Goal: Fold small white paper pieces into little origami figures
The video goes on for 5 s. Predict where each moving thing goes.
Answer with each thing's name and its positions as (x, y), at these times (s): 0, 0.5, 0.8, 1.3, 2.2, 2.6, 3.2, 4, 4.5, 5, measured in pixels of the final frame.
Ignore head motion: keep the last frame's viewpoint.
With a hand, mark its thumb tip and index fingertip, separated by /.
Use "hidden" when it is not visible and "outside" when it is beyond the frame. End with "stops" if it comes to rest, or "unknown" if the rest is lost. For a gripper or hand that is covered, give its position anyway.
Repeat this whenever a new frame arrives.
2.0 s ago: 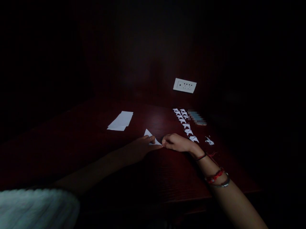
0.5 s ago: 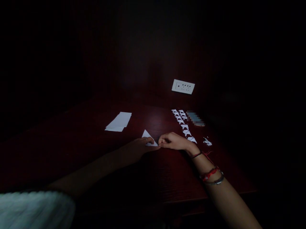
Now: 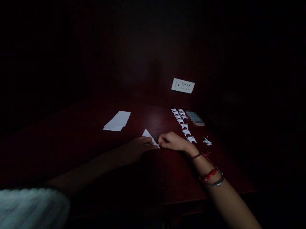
left hand: (150, 153)/(161, 149) (149, 152)/(159, 149) (147, 151)/(160, 149) (148, 153)/(161, 151) (148, 152)/(161, 151) (145, 152)/(160, 152) (144, 148)/(160, 145) (195, 146)/(204, 144) (146, 146)/(152, 139) (146, 136)/(148, 137)
right hand: (163, 145)/(161, 146) (161, 144)/(160, 145) (160, 145)/(159, 144) (160, 146)/(160, 144) (161, 145)/(159, 144) (161, 142)/(160, 143) (165, 135)/(165, 138) (211, 137)/(209, 138) (161, 147)/(160, 144) (155, 140)/(153, 138)

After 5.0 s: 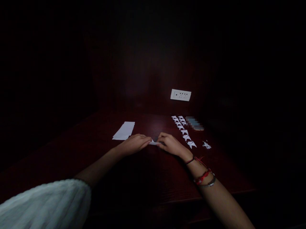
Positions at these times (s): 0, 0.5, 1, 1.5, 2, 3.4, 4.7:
white folded origami paper: (154, 142) (155, 141) (161, 149) (160, 151) (160, 151) (160, 152) (160, 147)
left hand: (151, 143)/(152, 143) (151, 136)/(152, 137) (151, 152)/(157, 151) (147, 153)/(156, 152) (146, 153)/(155, 152) (149, 151)/(158, 149) (150, 152)/(157, 149)
right hand: (158, 146)/(156, 145) (161, 136)/(162, 128) (162, 143)/(159, 142) (160, 147)/(157, 147) (159, 149)/(156, 148) unknown

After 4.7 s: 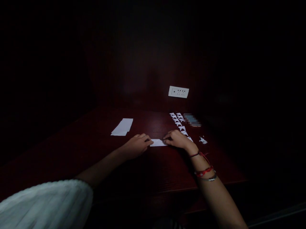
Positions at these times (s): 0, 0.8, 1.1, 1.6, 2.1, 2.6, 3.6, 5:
left hand: (148, 147)/(155, 144) (151, 149)/(157, 147) (150, 149)/(157, 147) (149, 148)/(156, 145) (149, 147)/(156, 146) (148, 148)/(156, 145) (146, 148)/(157, 143) (150, 136)/(151, 137)
right hand: (165, 143)/(163, 140) (164, 140)/(164, 139) (162, 139)/(161, 136) (159, 142)/(158, 139) (160, 145)/(156, 146) (161, 146)/(157, 148) (162, 145)/(156, 145) (156, 137)/(155, 138)

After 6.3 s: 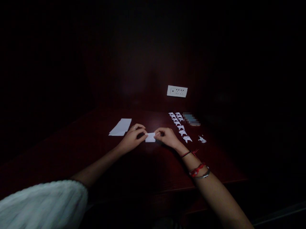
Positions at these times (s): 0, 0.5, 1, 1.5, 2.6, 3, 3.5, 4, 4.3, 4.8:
white folded origami paper: (150, 137) (150, 140) (150, 141) (148, 136) (150, 138) (145, 133) (151, 137) (149, 137) (149, 138) (149, 136)
left hand: (147, 136)/(147, 136) (147, 138)/(147, 140) (149, 138)/(149, 140) (144, 134)/(144, 136) (148, 134)/(149, 135) (142, 129)/(143, 131) (148, 136)/(149, 131) (147, 136)/(149, 135) (146, 135)/(148, 137) (146, 133)/(148, 137)
right hand: (156, 137)/(154, 135) (155, 136)/(152, 136) (153, 138)/(153, 139) (159, 137)/(157, 130) (152, 135)/(151, 135) (161, 132)/(160, 134) (155, 135)/(154, 136) (153, 137)/(153, 129) (153, 140)/(152, 130) (153, 140)/(150, 135)

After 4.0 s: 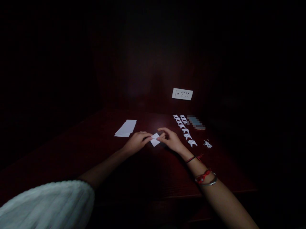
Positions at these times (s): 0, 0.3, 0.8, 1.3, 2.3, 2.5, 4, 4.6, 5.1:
white folded origami paper: (155, 139) (154, 141) (155, 138) (155, 139) (158, 142) (158, 143) (158, 146) (159, 148) (158, 150)
left hand: (153, 138)/(155, 138) (151, 137)/(154, 139) (152, 135)/(153, 140) (152, 135)/(153, 140) (151, 144)/(152, 142) (152, 145)/(153, 144) (155, 146)/(153, 145) (155, 146)/(158, 143) (155, 146)/(156, 146)
right hand: (158, 139)/(158, 131) (158, 142)/(157, 133) (159, 142)/(155, 137) (158, 143)/(156, 138) (162, 138)/(162, 142) (162, 139)/(163, 143) (162, 143)/(158, 142) (164, 143)/(160, 142) (160, 146)/(157, 144)

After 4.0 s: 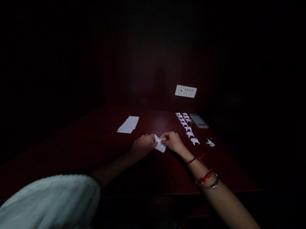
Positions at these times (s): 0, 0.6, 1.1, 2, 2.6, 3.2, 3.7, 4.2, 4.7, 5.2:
white folded origami paper: (160, 144) (160, 145) (160, 147) (157, 133) (156, 134) (156, 131) (155, 133) (155, 132) (157, 130) (156, 133)
left hand: (157, 143)/(155, 142) (156, 144)/(159, 141) (156, 144)/(158, 143) (156, 134)/(157, 132) (157, 134)/(156, 131) (157, 131)/(156, 130) (154, 132)/(155, 129) (153, 130)/(154, 131) (153, 128)/(153, 131) (155, 131)/(154, 132)
right hand: (164, 141)/(160, 139) (166, 141)/(161, 139) (162, 143)/(159, 142) (162, 134)/(159, 133) (160, 136)/(160, 134) (161, 131)/(158, 132) (161, 131)/(159, 132) (160, 131)/(158, 131) (162, 128)/(159, 130) (160, 131)/(159, 132)

